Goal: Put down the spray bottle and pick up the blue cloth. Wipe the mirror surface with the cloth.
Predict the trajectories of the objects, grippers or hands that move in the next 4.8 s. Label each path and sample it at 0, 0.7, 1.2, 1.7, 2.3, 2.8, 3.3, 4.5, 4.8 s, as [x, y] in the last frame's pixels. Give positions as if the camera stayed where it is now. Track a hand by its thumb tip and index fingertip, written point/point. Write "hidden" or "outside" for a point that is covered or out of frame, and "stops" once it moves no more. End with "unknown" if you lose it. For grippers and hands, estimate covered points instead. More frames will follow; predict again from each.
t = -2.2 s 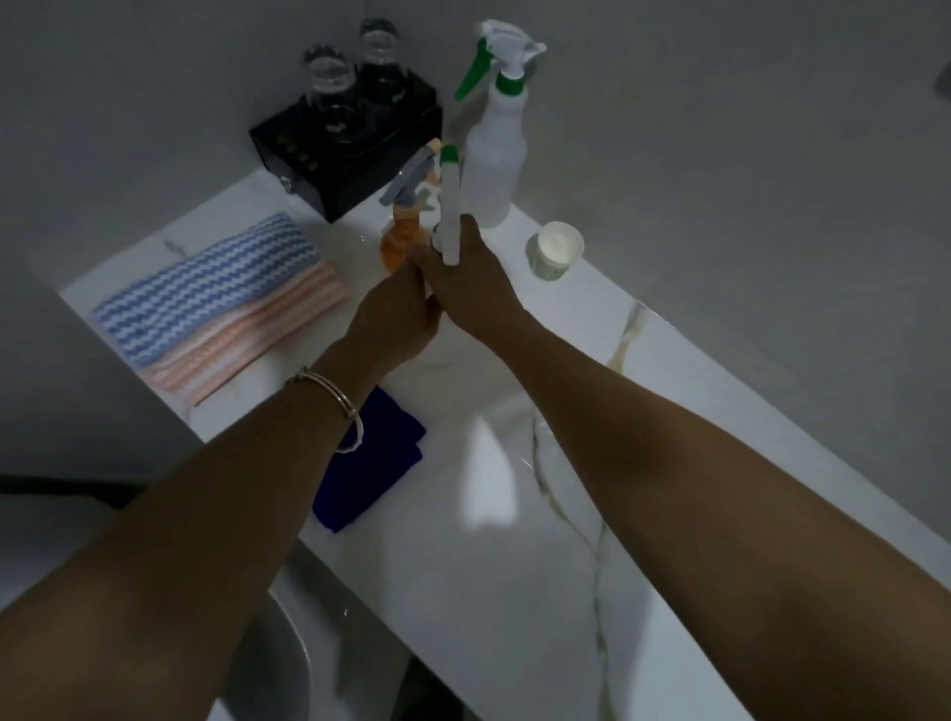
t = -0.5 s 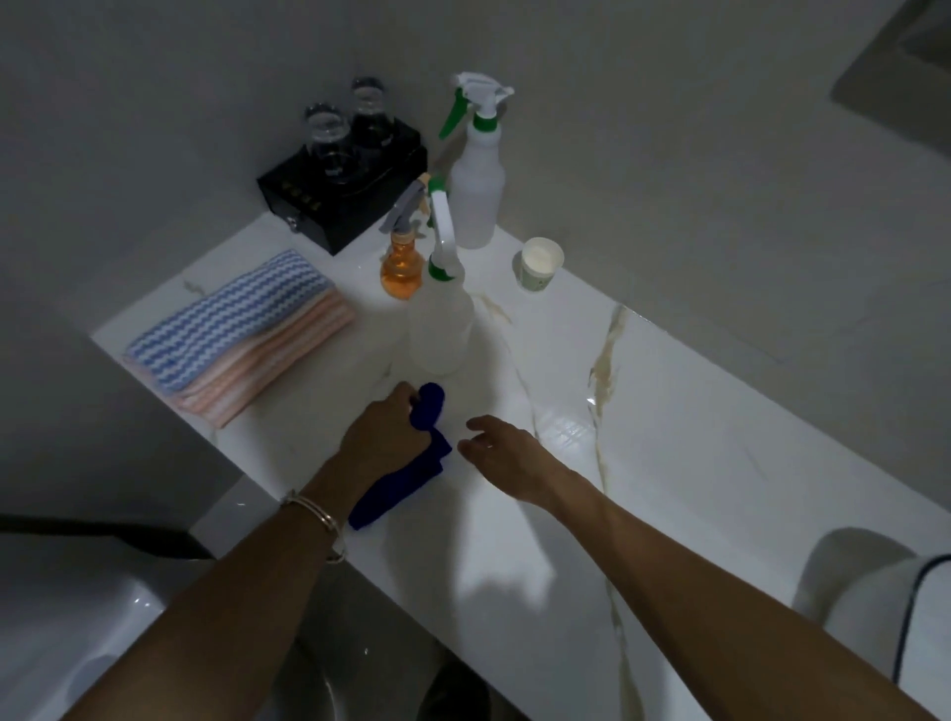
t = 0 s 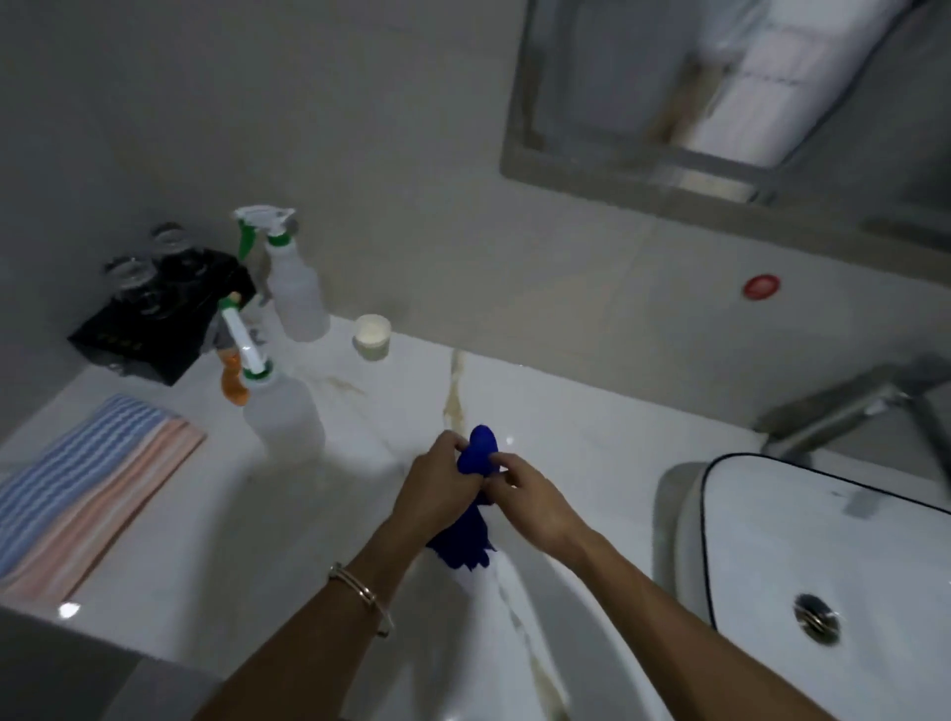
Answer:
blue cloth: [470, 502] [762, 503] [725, 620] [652, 664] [694, 642] [672, 631] [664, 621] [645, 580] [648, 464]
left hand: [483, 470]/[474, 450] [765, 474]/[751, 438] [715, 587]/[703, 549] [733, 672]/[709, 602] [664, 529]/[676, 531] [634, 521]/[664, 557] [620, 521]/[650, 560] [549, 502]/[527, 478] [545, 373]/[531, 348]
right hand: [488, 481]/[476, 463] [763, 436]/[687, 440] [694, 536]/[658, 562] [667, 651]/[631, 637] [652, 537]/[623, 532] [636, 536]/[619, 517] [623, 539]/[620, 524] [594, 535]/[599, 496] [599, 422]/[604, 379]

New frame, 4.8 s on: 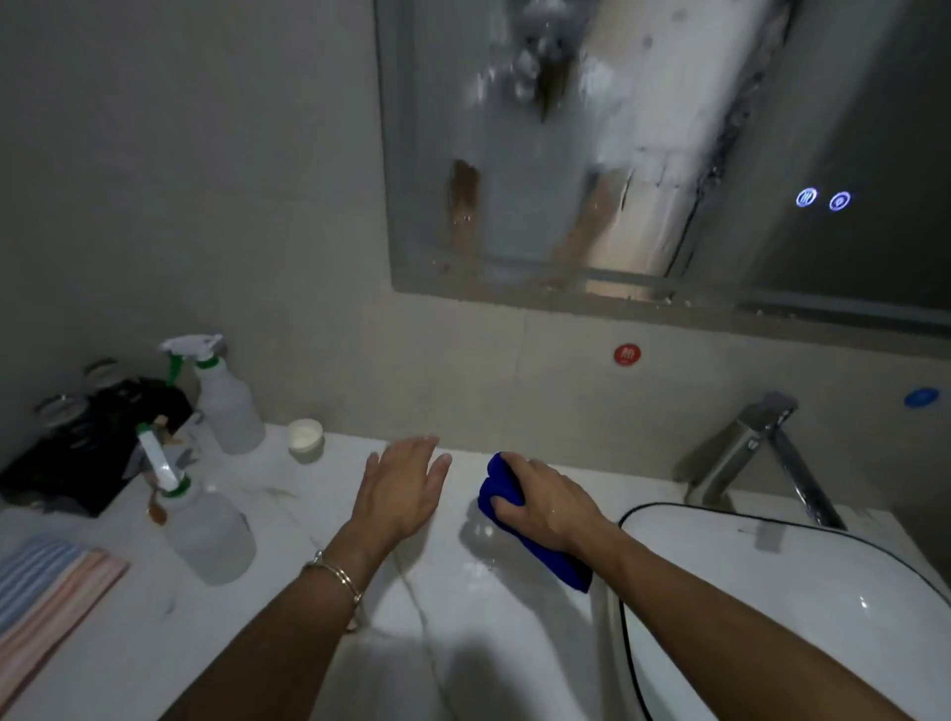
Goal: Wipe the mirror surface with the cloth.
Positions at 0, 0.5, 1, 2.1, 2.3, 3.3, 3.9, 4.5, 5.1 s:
blue cloth: [530, 525] [494, 319] outside [409, 126] outside outside [457, 268] outside [512, 278]
left hand: [441, 454]/[434, 433] [400, 291]/[393, 280] [351, 96]/[337, 70] [305, 157]/[290, 99] [306, 141]/[291, 81] [355, 47]/outside [381, 154]/[364, 110] [420, 98]/[387, 25] [429, 136]/[410, 32]
right hand: [495, 493]/[501, 453] [458, 306]/[467, 264] outside [415, 167]/[366, 122] outside outside [457, 283]/[419, 267] outside [527, 296]/[479, 276]

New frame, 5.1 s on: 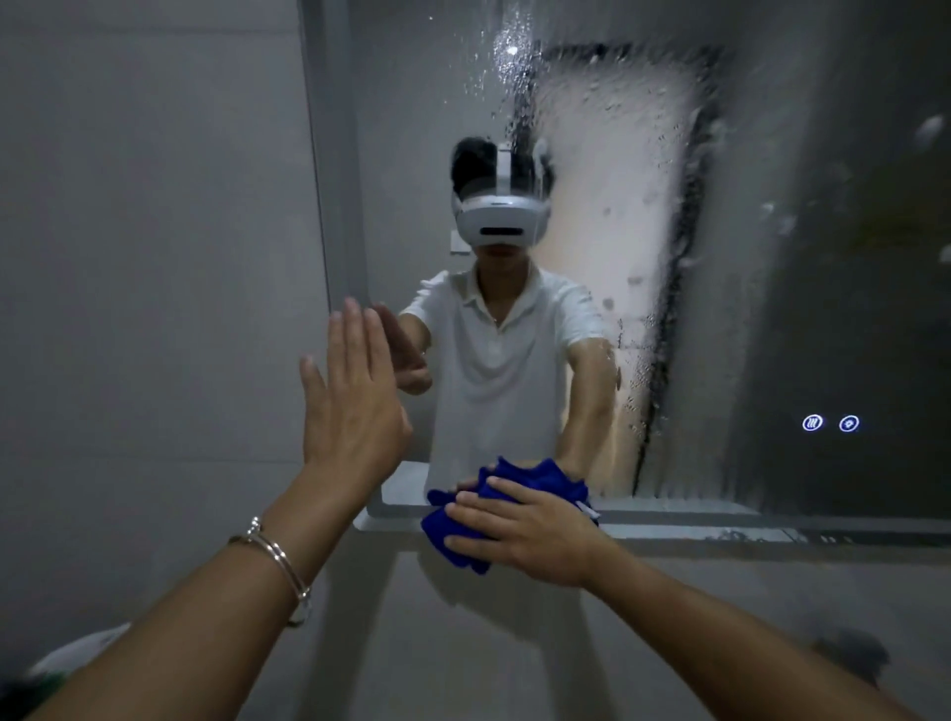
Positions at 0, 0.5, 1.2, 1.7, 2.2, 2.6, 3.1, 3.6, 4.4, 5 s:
blue cloth: [498, 520] [587, 189] [573, 499] [630, 271] [604, 484] [686, 285] [663, 524] [764, 235] [777, 294] [749, 506]
left hand: [387, 394]/[360, 305] [456, 416]/[450, 326] [493, 419]/[454, 340] [483, 427]/[448, 348] [491, 415]/[454, 340] [497, 415]/[460, 332] [628, 520]/[620, 428] [635, 458]/[625, 367] [667, 438]/[660, 352] [697, 472]/[688, 394]
right hand: [518, 538]/[457, 525] [558, 220]/[547, 160] [591, 518]/[530, 499] [603, 292]/[601, 242] [618, 501]/[561, 484] [664, 311]/[645, 264] [679, 546]/[625, 528] [747, 261]/[717, 218] [766, 314]/[742, 277] [746, 515]/[710, 507]

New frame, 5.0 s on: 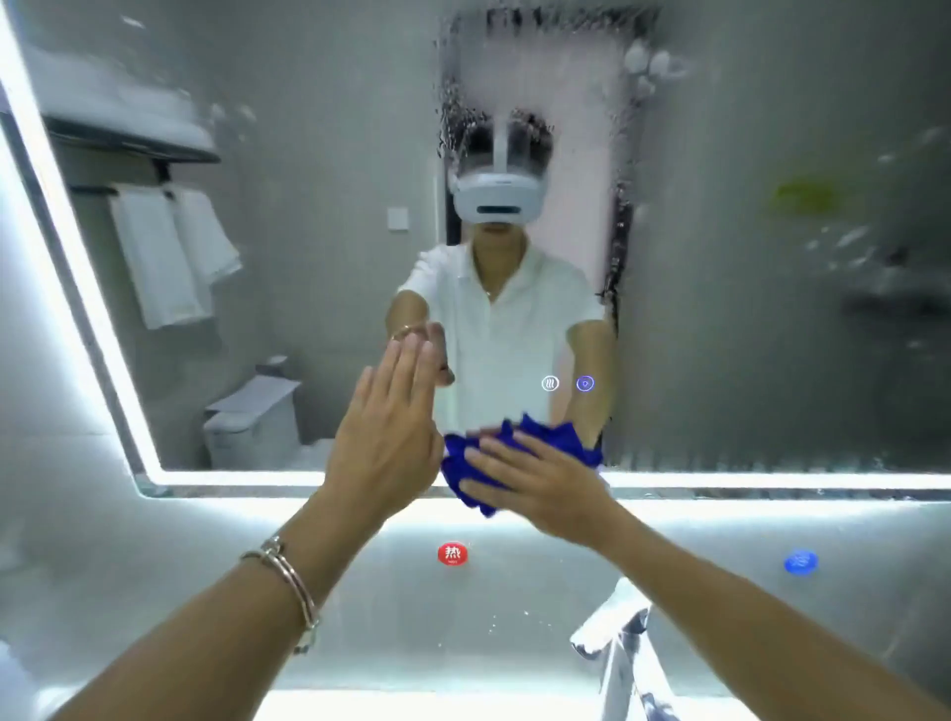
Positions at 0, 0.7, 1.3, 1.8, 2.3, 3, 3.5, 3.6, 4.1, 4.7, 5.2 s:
blue cloth: [513, 465] [610, 179] [592, 480] [641, 349] [649, 422] [608, 293] [643, 265] [648, 269] [651, 503] [721, 218] [680, 471]
left hand: [417, 432]/[419, 358] [463, 407]/[470, 322] [491, 432]/[494, 351] [495, 423]/[493, 342] [451, 449]/[446, 371] [453, 413]/[451, 325] [571, 425]/[563, 342] [582, 447]/[568, 365] [558, 533]/[530, 454] [596, 421]/[575, 338] [616, 509]/[592, 420]
right hand: [515, 474]/[469, 467] [571, 188]/[568, 136] [611, 498]/[553, 479] [639, 368]/[597, 337] [675, 473]/[610, 417] [603, 314]/[564, 261] [649, 291]/[598, 257] [637, 296]/[602, 261] [654, 525]/[609, 510] [705, 236]/[676, 195] [685, 498]/[642, 477]

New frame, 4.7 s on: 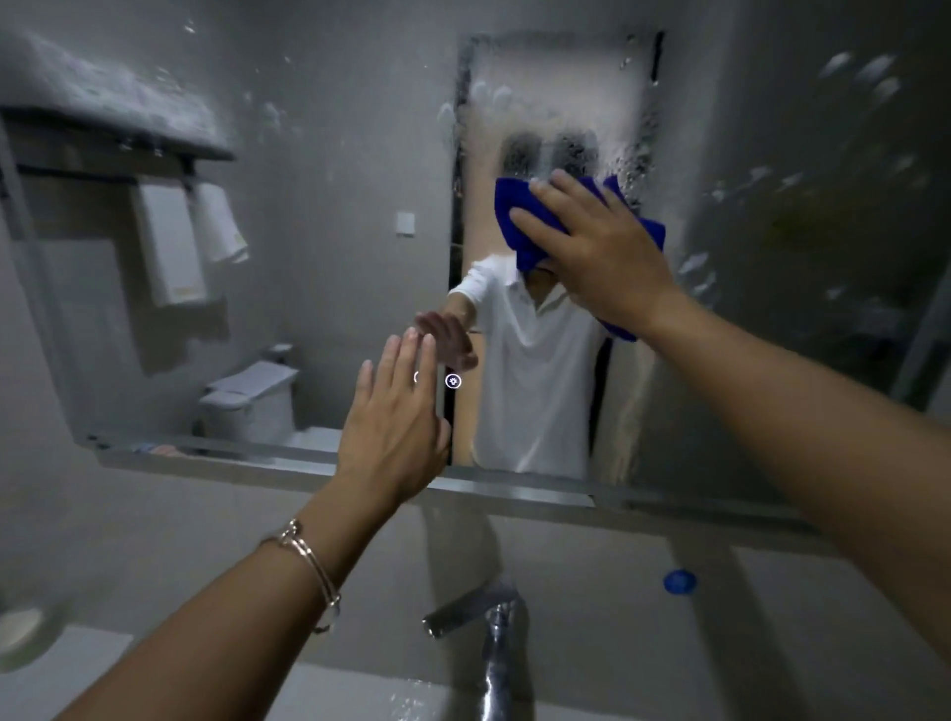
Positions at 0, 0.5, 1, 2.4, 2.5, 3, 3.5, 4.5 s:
blue cloth: [568, 238] [551, 475] [670, 198] [692, 458] [681, 502] [765, 318] [761, 277] [786, 323]
left hand: [432, 412]/[423, 335] [450, 496]/[444, 414] [492, 378]/[488, 308] [587, 470]/[588, 394] [597, 486]/[598, 411] [615, 477]/[610, 404] [674, 466]/[672, 394] [700, 376]/[707, 311]
right hand: [556, 253]/[526, 214] [557, 503]/[508, 475] [649, 210]/[635, 158] [688, 475]/[646, 444] [685, 529]/[636, 492] [751, 331]/[724, 291] [739, 282]/[754, 224] [755, 333]/[780, 276]

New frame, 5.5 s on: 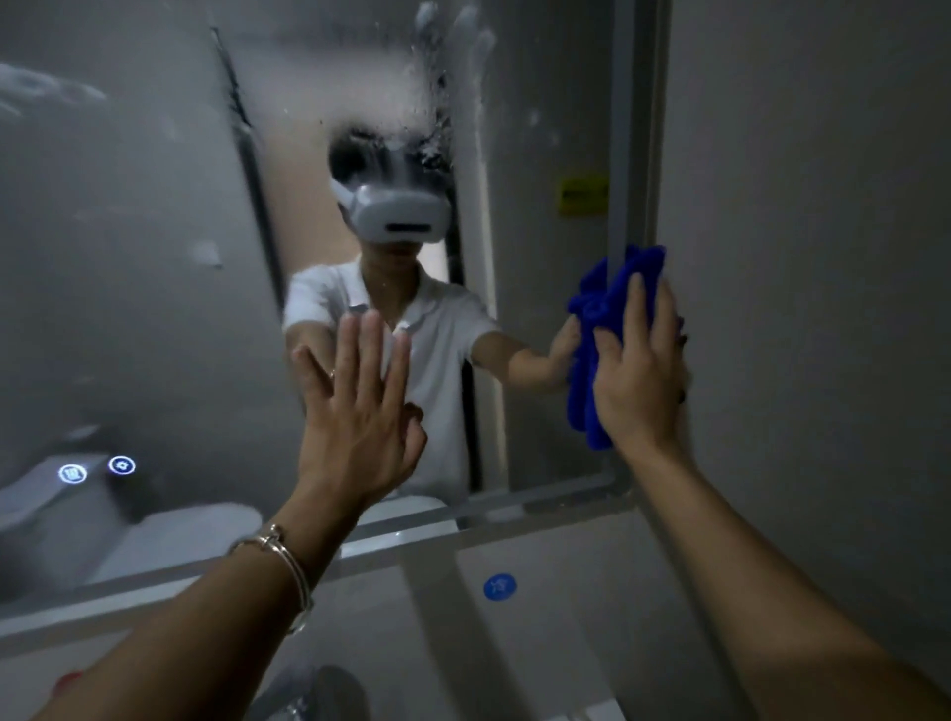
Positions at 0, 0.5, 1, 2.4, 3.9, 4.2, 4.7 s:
blue cloth: [621, 345] [595, 409] [481, 516] [554, 514] [72, 629] outside outside
left hand: [413, 409]/[397, 330] [406, 474]/[405, 390] [427, 567]/[422, 479] [282, 673]/[271, 577] outside outside outside
right hand: [598, 323]/[636, 277] [583, 391]/[614, 350] [474, 538]/[444, 498] [579, 503]/[613, 525] [68, 622]/[120, 603] outside outside

